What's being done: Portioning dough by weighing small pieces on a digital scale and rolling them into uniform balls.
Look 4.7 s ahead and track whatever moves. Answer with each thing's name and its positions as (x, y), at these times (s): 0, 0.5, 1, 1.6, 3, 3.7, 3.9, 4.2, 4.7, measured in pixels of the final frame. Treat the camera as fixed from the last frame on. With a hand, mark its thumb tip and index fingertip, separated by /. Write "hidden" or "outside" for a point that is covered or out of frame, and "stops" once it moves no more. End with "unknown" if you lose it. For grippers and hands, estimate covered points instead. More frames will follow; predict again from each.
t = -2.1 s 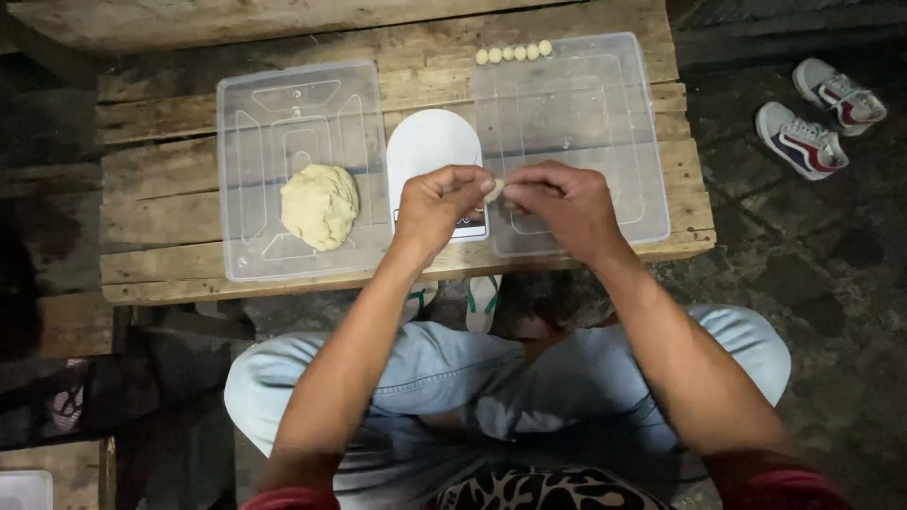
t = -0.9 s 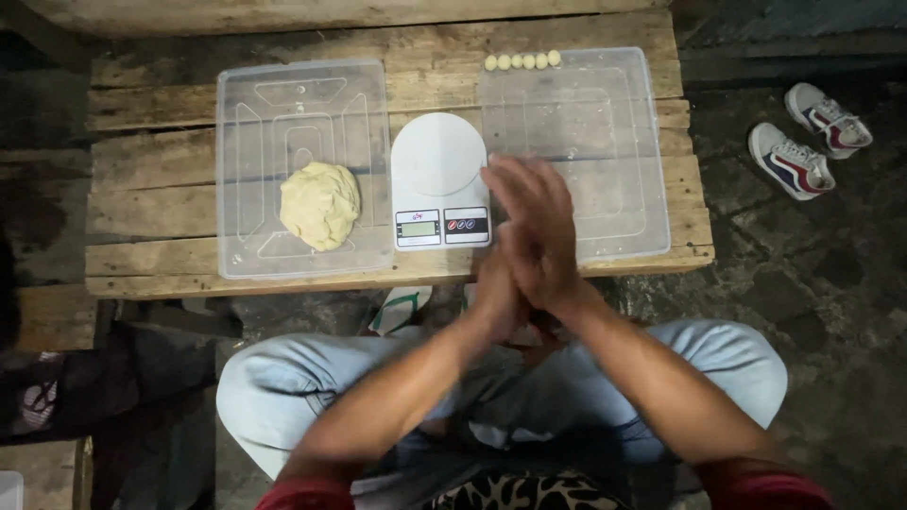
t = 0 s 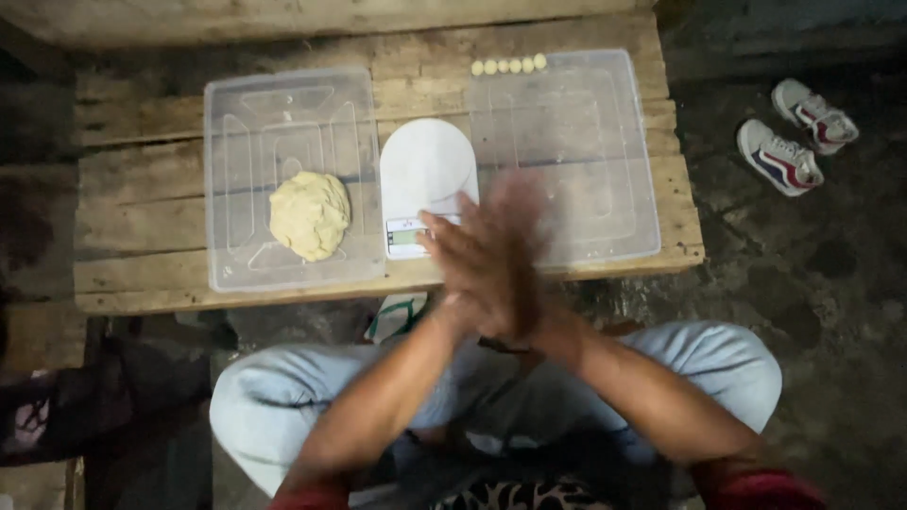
left hand: (469, 215)/(495, 173) (488, 234)/(512, 208) (450, 187)/(495, 154) (505, 243)/(512, 188) (544, 74)/(553, 54) (533, 76)/(540, 58) (529, 74)/(541, 54) (533, 73)/(545, 53) (541, 73)/(554, 26)
right hand: (451, 290)/(430, 223) (463, 256)/(458, 188) (450, 289)/(431, 227) (472, 257)/(461, 189) (748, 132)/(731, 109) (746, 135)/(729, 111) (742, 134)/(726, 112) (730, 134)/(715, 112) (707, 132)/(696, 115)

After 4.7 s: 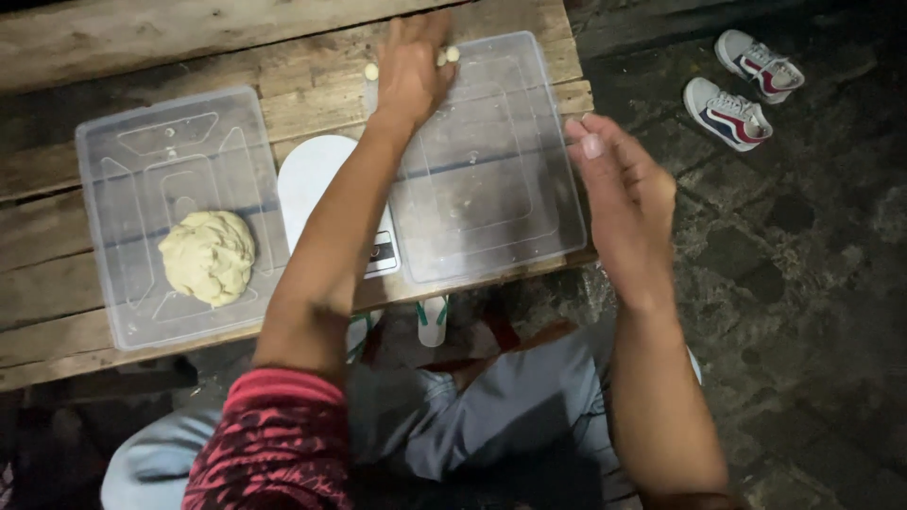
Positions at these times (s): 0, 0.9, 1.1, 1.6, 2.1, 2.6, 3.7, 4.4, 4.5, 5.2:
small dough piece: hidden hidden hidden hidden hidden (196, 254) (324, 252) (378, 258) (376, 259) (352, 219)
left hand: (445, 72)/(447, 19) (186, 305)/(140, 278) (190, 299)/(148, 275) (198, 273)/(197, 261) (222, 268)/(195, 247) (197, 259)/(193, 252) (306, 255)/(296, 241) (371, 272)/(374, 256) (371, 273)/(369, 254) (348, 230)/(334, 214)
right hand: (589, 149)/(582, 125) (464, 217)/(471, 186) (448, 234)/(452, 202) (436, 247)/(440, 213) (434, 261)/(437, 223) (428, 267)/(436, 227) (376, 276)/(376, 246) (391, 266)/(393, 251) (387, 272)/(388, 254) (377, 258)/(379, 243)

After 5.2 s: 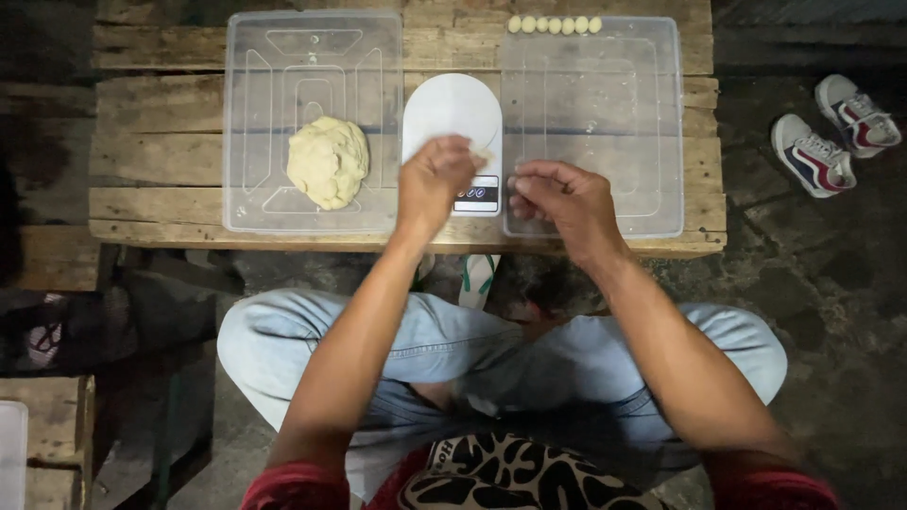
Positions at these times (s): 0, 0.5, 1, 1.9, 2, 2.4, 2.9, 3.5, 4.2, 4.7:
small dough piece: (482, 154) (450, 114) (440, 124) (440, 124) (440, 124) (440, 124) (440, 124) (440, 124) (491, 156) (510, 203)
left hand: (479, 161)/(469, 145) (442, 116)/(437, 109) (365, 305)/(357, 309) (326, 178)/(311, 159) (336, 172)/(318, 159) (315, 165)/(317, 162) (425, 131)/(416, 118) (416, 128)/(414, 110) (474, 155)/(477, 147) (501, 202)/(502, 194)
right hand: (516, 184)/(517, 173) (534, 170)/(532, 161) (537, 171)/(527, 162) (532, 166)/(531, 157) (533, 167)/(531, 158) (537, 166)/(534, 157) (541, 167)/(538, 156) (551, 166)/(545, 154) (523, 183)/(526, 164) (518, 205)/(521, 195)

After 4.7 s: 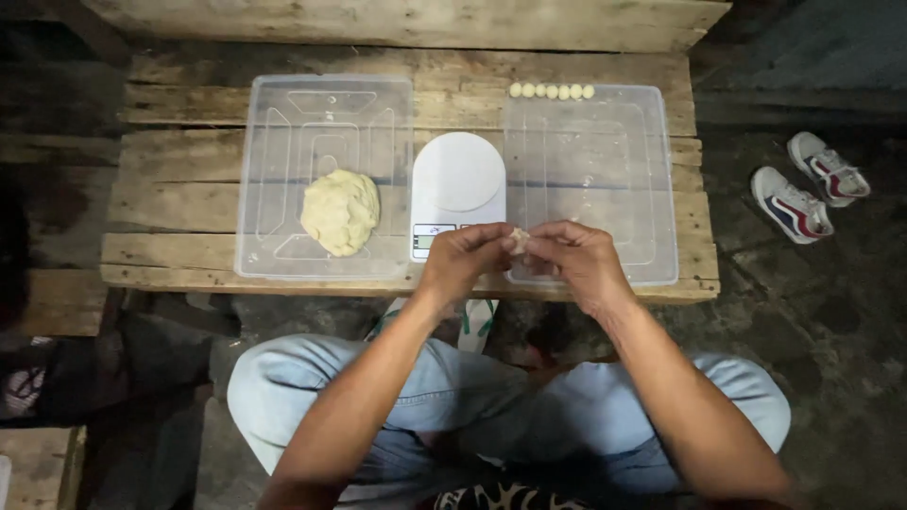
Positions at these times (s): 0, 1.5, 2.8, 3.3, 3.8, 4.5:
small dough piece: (519, 241) (513, 239) hidden hidden hidden (531, 267)
left hand: (511, 240)/(511, 231) (503, 234)/(513, 241) (496, 262)/(509, 248) (514, 248)/(499, 236) (458, 240)/(517, 230) (480, 196)/(548, 189)
right hand: (527, 243)/(530, 233) (515, 251)/(516, 228) (495, 278)/(483, 221) (469, 323)/(444, 267) (489, 290)/(481, 222) (557, 245)/(503, 176)

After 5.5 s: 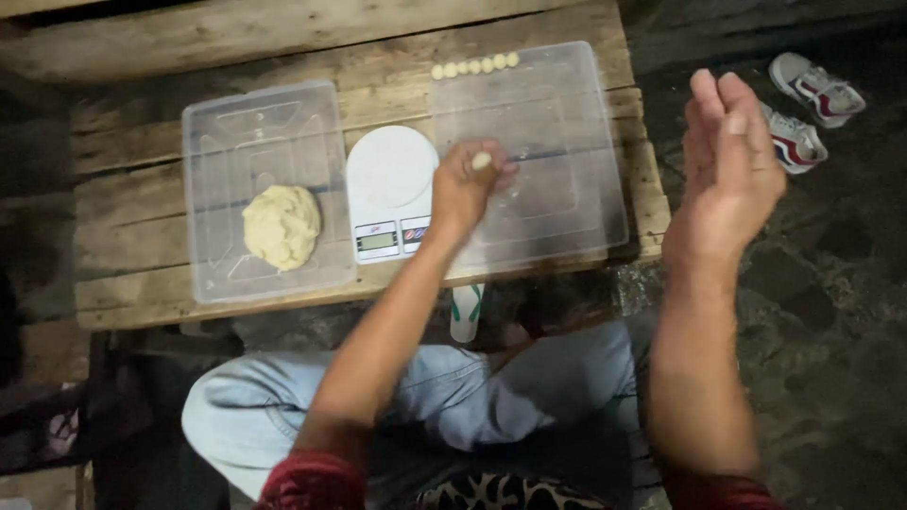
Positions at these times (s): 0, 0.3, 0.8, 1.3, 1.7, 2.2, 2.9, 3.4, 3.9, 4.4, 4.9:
small dough piece: (482, 160) (511, 79) (529, 57) (524, 64) (521, 67) (520, 56) stops
left hand: (494, 171)/(494, 150) (518, 88)/(523, 73) (533, 66)/(538, 44) (513, 67)/(533, 44) (513, 68)/(528, 54) (505, 52)/(522, 41) (353, 130)/(348, 115) (224, 263)/(220, 250) (283, 263)/(241, 229) (288, 265)/(256, 226) (285, 253)/(259, 223)
right hand: (735, 125)/(728, 84) (784, 116)/(761, 91) (777, 116)/(751, 94) (772, 119)/(749, 100) (765, 120)/(748, 99) (765, 120)/(749, 101) (728, 114)/(722, 97) (565, 169)/(562, 155) (288, 258)/(280, 230) (271, 246)/(270, 232) (275, 250)/(267, 224)

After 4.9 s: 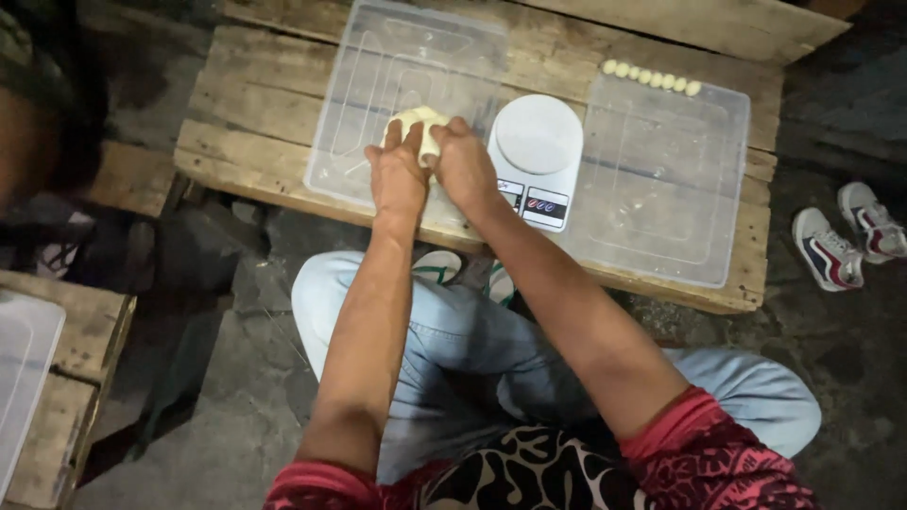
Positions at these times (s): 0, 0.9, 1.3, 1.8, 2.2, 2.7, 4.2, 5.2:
small dough piece: hidden (500, 153) (589, 205) (583, 145) (578, 136) stops
left hand: (428, 167)/(419, 129) (438, 168)/(424, 122) (599, 227)/(593, 193) (579, 149)/(579, 124) (555, 132)/(549, 114) (437, 172)/(419, 166) (567, 138)/(567, 133) (563, 138)/(554, 134)
right hand: (427, 160)/(432, 132) (502, 155)/(506, 141) (639, 203)/(616, 194) (726, 208)/(698, 193) (730, 207)/(711, 190) (711, 213)/(706, 191) (724, 211)/(717, 196) (718, 211)/(713, 203)

